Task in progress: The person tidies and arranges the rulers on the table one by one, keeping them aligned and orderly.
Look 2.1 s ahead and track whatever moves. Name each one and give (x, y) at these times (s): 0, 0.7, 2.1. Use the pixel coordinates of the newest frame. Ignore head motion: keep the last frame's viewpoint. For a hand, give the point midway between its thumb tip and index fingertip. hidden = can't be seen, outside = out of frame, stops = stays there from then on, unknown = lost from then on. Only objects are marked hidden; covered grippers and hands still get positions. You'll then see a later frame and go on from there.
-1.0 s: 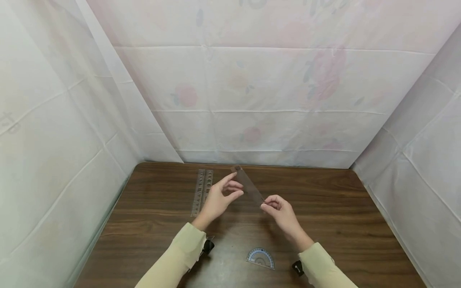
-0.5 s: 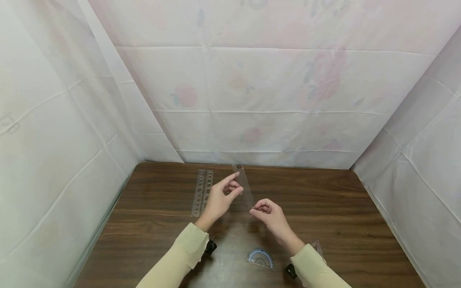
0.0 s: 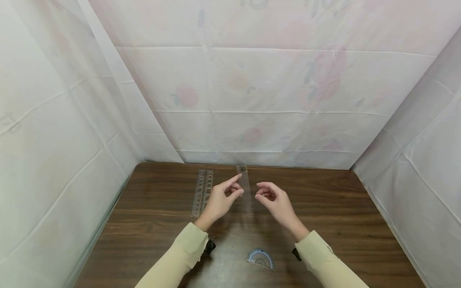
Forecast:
short clear straight ruler: (244, 190) (239, 188) (219, 196)
left hand: (237, 183) (231, 182) (211, 193)
right hand: (250, 192) (237, 190) (214, 195)

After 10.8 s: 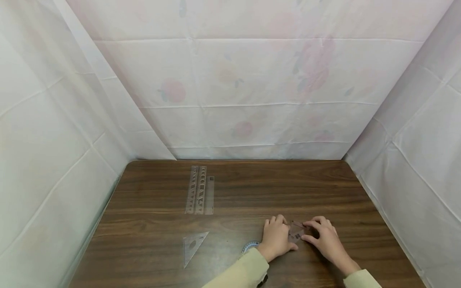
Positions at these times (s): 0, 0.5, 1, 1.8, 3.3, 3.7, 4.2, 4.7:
pink transparent set square: (295, 231) (293, 225) (288, 214) (264, 196) (238, 203) (237, 204) stops
left hand: (289, 242) (284, 231) (278, 218) (254, 199) (229, 206) stops
right hand: (297, 232) (294, 228) (288, 217) (264, 199) (237, 207) stops

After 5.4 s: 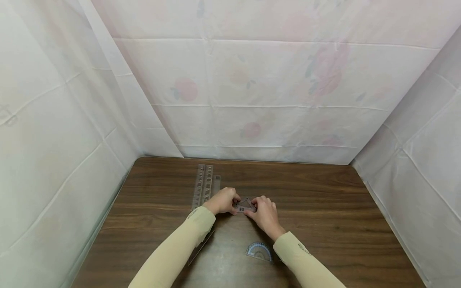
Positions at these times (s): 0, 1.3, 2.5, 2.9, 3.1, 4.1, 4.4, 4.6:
pink transparent set square: (244, 206) (234, 208) stops
clear set square with oval hole: hidden (197, 242) (197, 242) (197, 239) (197, 237) (197, 233) (201, 226) (206, 222)
left hand: (233, 208) (192, 210) (189, 247) (184, 246) (183, 243) (188, 239) (192, 231) (196, 225)
right hand: (242, 209) (216, 210) (202, 231) (201, 234) (200, 235) (198, 234) (203, 226) (207, 222)

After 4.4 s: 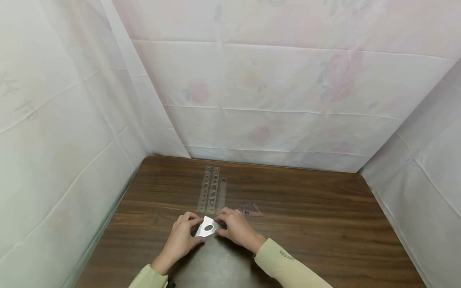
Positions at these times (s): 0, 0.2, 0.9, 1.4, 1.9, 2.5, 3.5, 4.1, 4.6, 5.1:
clear set square with oval hole: (207, 227) (212, 224) (236, 210) (259, 205) (277, 204) (283, 208) (280, 211) stops
left hand: (198, 232) (202, 226) (227, 212) (251, 207) (269, 206) (275, 208) (271, 211) (271, 211) (271, 211) (269, 208)
right hand: (208, 228) (213, 224) (237, 212) (260, 210) (278, 209) (284, 211) stops

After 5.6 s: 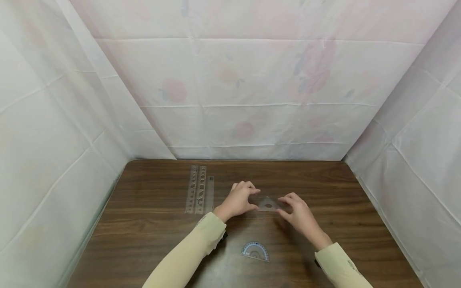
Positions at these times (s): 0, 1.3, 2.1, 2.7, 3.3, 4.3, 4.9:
blue-edged clear protractor: (256, 252) (256, 252) (256, 252) (255, 251) (259, 244) (282, 214) (294, 207)
left hand: (254, 201) (246, 245) (245, 254) (246, 254) (250, 247) (272, 215) (284, 208)
right hand: (272, 207) (260, 243) (255, 254) (255, 254) (258, 248) (282, 216) (295, 209)

